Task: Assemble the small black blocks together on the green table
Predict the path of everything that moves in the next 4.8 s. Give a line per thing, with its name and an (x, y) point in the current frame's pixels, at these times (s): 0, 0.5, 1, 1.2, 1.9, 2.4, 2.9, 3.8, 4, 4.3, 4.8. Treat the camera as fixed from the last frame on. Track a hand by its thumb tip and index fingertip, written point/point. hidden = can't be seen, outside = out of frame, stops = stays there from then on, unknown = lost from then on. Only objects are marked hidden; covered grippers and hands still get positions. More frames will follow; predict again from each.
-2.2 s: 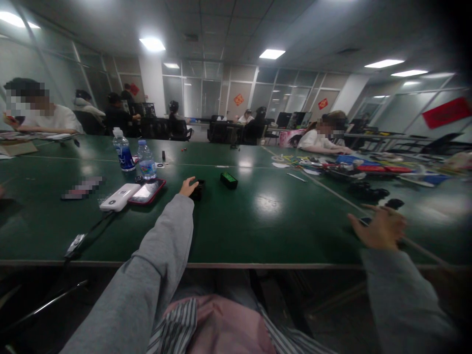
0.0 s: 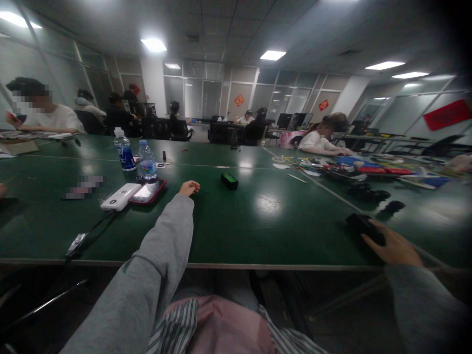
small black toy block: hidden (232, 201) (204, 191) (204, 190) (204, 190) (207, 183) stops
left hand: (196, 189)/(199, 186) (197, 190)/(201, 186) (201, 183)/(199, 185) (202, 184)/(198, 185) (204, 184)/(200, 184) (207, 182)/(202, 176) (210, 189)/(205, 181) (207, 186)/(202, 182) stops

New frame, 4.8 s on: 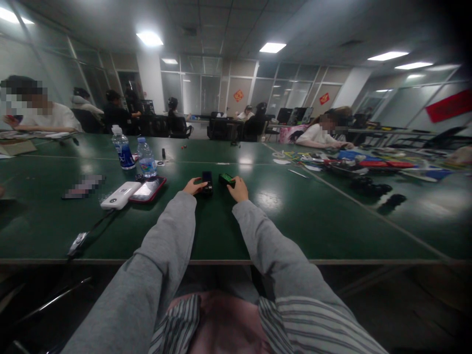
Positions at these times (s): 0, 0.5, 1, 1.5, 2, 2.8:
black toy block with green side: (226, 180) (226, 180) (224, 181) (223, 183) (220, 183) (215, 177)
right hand: (230, 186)/(232, 181) (228, 186)/(230, 177) (227, 183)/(227, 179) (230, 181)/(230, 181) (224, 182)/(229, 178) (220, 182)/(223, 180)

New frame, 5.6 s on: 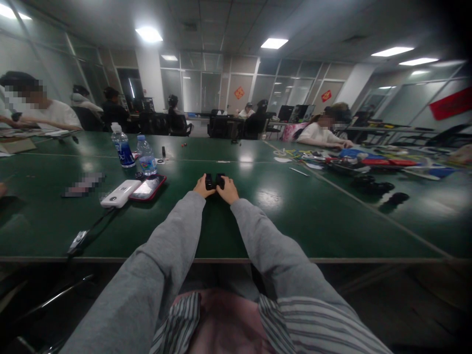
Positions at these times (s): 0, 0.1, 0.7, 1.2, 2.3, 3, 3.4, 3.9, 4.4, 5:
small black toy block: (209, 181) (210, 181) (206, 172) (197, 175) (200, 181) stops
black toy block with green side: (220, 181) (221, 180) (227, 174) (216, 175) (220, 180) (223, 181) (222, 178) (222, 178) (223, 181) (225, 181)
left hand: (217, 190)/(208, 175) (217, 190)/(208, 174) (214, 179)/(203, 165) (203, 182)/(194, 170) (208, 190)/(204, 175) (206, 190)/(201, 175) (207, 190)/(206, 180) (208, 188)/(208, 181) (209, 191)/(204, 173) (195, 176)/(196, 174)
right hand: (217, 186)/(221, 177) (219, 186)/(223, 177) (224, 180)/(230, 169) (216, 181)/(219, 170) (222, 178)/(221, 173) (228, 178)/(224, 175) (214, 189)/(215, 179) (216, 189)/(215, 179) (215, 190)/(220, 175) (235, 174)/(232, 176)

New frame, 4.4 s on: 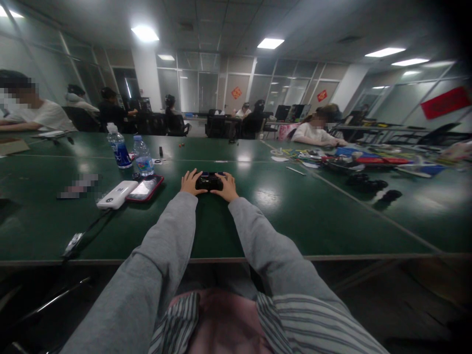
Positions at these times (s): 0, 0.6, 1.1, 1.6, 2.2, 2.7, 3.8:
left hand: (206, 191)/(202, 173) (193, 176)/(194, 174) (187, 176)/(184, 177) (193, 178)/(185, 183) (193, 178)/(186, 183) (193, 178)/(186, 183) (193, 178)/(189, 180)
right hand: (212, 190)/(217, 175) (233, 174)/(230, 176) (232, 177)/(234, 178) (224, 180)/(227, 180) (225, 180)/(225, 180) (226, 179)/(225, 179) (221, 181)/(226, 178)

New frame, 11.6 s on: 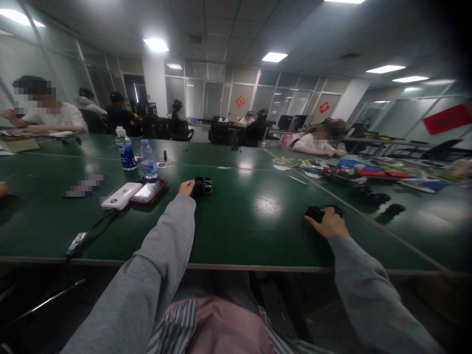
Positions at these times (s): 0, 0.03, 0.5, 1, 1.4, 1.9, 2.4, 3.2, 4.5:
black toy block with green side: (322, 213) (320, 212) (260, 192) (226, 182) stops
right hand: (308, 216)/(323, 212) (307, 215)/(322, 211) (258, 199)/(264, 196) (226, 189)/(231, 185) (225, 191)/(228, 183) (214, 198)/(211, 187) (214, 198)/(211, 187) stops

